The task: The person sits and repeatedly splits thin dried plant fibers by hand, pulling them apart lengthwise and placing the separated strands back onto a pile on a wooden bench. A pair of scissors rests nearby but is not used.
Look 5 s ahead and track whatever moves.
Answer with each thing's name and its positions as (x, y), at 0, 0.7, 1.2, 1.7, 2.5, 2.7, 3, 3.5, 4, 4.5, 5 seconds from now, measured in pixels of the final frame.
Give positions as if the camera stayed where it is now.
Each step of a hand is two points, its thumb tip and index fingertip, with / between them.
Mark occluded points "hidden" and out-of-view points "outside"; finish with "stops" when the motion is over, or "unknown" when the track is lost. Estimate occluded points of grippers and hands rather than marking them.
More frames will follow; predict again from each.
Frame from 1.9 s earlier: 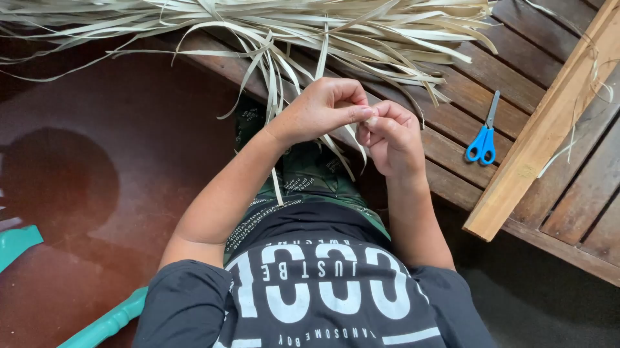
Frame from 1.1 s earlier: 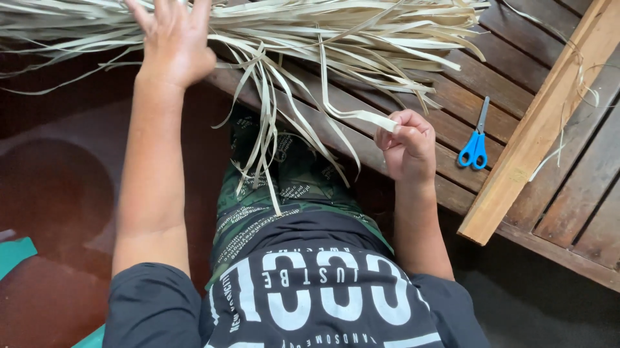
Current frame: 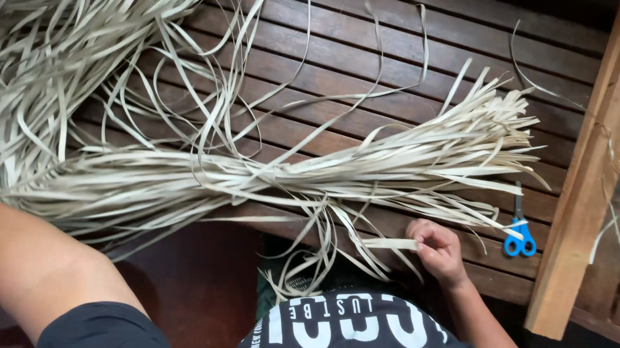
pale dried fiber strip: (380, 243) (375, 234) (371, 221) (388, 257) (383, 248) (379, 247) (376, 249) (380, 242) (382, 242) (375, 245) (386, 246)
large bundle of dried fibers: hidden (283, 163) (318, 164) stops
right hand: (415, 245)/(415, 249) (398, 231)/(402, 237) (389, 214)/(390, 217) (399, 257)/(402, 258) (394, 264)/(392, 261) (390, 263)/(391, 258) (397, 268)/(397, 267) (394, 261)/(394, 261) (390, 261)/(396, 256) (397, 260)/(399, 264) (391, 259)/(397, 264)

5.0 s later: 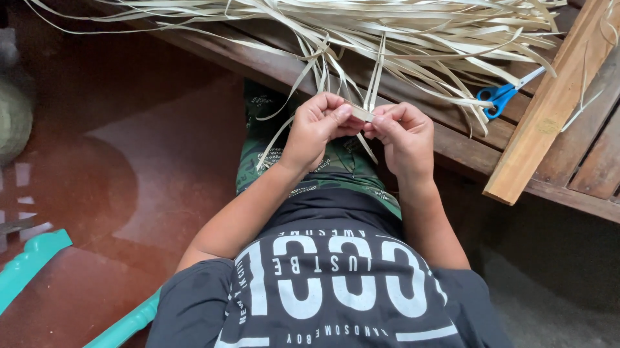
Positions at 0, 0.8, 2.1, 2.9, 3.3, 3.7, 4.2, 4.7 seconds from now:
pale dried fiber strip: (369, 102) (360, 95) (356, 98) (357, 99) (367, 102) (361, 100) stops
left hand: (349, 106)/(349, 107) (377, 121)/(381, 117) (378, 128)/(385, 128) (377, 129)/(384, 131) (378, 130)/(380, 125) (381, 127)/(383, 128) (380, 125)/(382, 127) (380, 130)/(380, 133)
right hand: (375, 118)/(381, 125) (382, 123)/(384, 119) (384, 126)/(383, 126) (387, 130)/(386, 130) (386, 127)/(384, 127) (383, 130)/(382, 132) (385, 128)/(383, 127) (385, 134)/(385, 135)

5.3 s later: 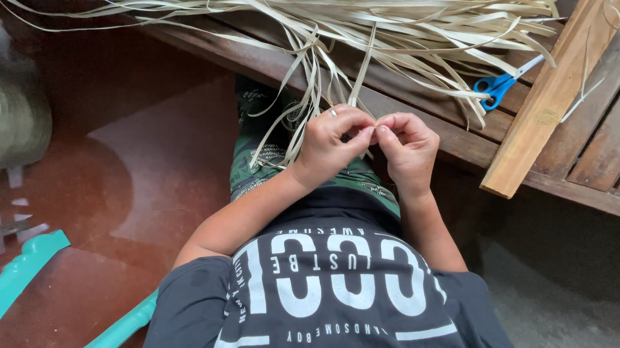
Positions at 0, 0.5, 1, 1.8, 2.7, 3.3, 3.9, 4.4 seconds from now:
pale dried fiber strip: (355, 97) (358, 97) (385, 102) (354, 96) (357, 97) (356, 98) (349, 100) (351, 109)
left hand: (369, 125)/(371, 125) (369, 124)/(372, 121) (359, 108)/(358, 107) (380, 126)/(383, 121) (379, 127)/(374, 126) (377, 136)/(373, 133) (362, 130)/(361, 127) (345, 136)/(347, 136)
right hand: (377, 125)/(378, 125) (380, 123)/(377, 126) (380, 136)/(381, 133) (384, 125)/(387, 124) (378, 128)/(380, 129) (372, 138)/(375, 138) (372, 126)/(373, 128) (351, 135)/(354, 136)

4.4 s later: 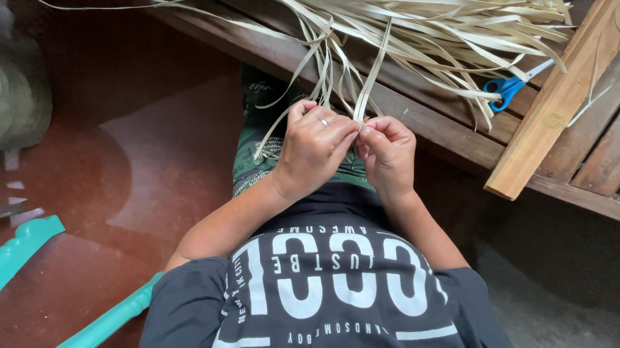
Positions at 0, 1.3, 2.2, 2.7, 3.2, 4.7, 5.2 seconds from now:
pale dried fiber strip: (362, 102) (358, 98) (373, 102) (374, 103) (387, 102) (368, 101) (372, 105)
left hand: (356, 128)/(359, 129) (368, 133)/(365, 135) (367, 122)/(362, 124) (355, 108)/(354, 119) (360, 117)/(360, 121) (363, 142)/(362, 138) (364, 150)/(361, 147)
right hand: (360, 129)/(363, 130) (362, 135)/(365, 140) (365, 127)/(369, 133) (373, 123)/(381, 126) (369, 124)/(380, 120) (365, 143)/(367, 143) (367, 145)/(368, 151)

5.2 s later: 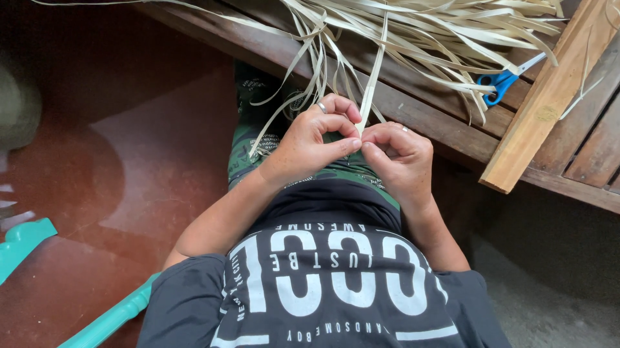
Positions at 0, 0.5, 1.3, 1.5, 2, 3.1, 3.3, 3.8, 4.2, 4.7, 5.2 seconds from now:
left hand: (360, 146)/(357, 143) (359, 139)/(359, 144) (358, 137)/(352, 143) (359, 139)/(353, 144) (357, 140)/(350, 143) (356, 136)/(353, 139) (357, 133)/(354, 136) (362, 136)/(359, 129) (361, 127)/(362, 128) (362, 122)/(361, 124) (359, 119)/(359, 126)
right hand: (363, 142)/(364, 147) (363, 141)/(364, 144) (357, 139)/(357, 144) (359, 138)/(360, 144) (357, 139)/(358, 145) (358, 137)/(357, 140) (356, 136)/(355, 137) (363, 133)/(364, 136) (355, 134)/(360, 130) (360, 131)/(363, 131) (359, 129)/(366, 126)

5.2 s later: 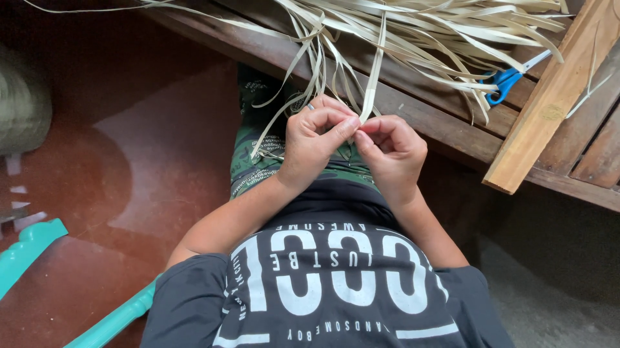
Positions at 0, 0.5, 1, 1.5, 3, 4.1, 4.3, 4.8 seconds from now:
pale dried fiber strip: (369, 99) (377, 98) (373, 96) (375, 96) (374, 100) (356, 77) (359, 61) (348, 28)
left hand: (356, 120)/(356, 126) (359, 119)/(359, 125) (359, 116)/(357, 123) (357, 109)/(357, 116) (352, 112)/(352, 117) (350, 52)/(354, 54) (357, 25)/(365, 26) outside
right hand: (356, 129)/(363, 127) (357, 127)/(365, 128) (364, 121)/(366, 125) (359, 119)/(365, 120) (375, 113)/(360, 129) (361, 102)/(355, 106) (385, 86)/(364, 90) (353, 64)/(351, 69)

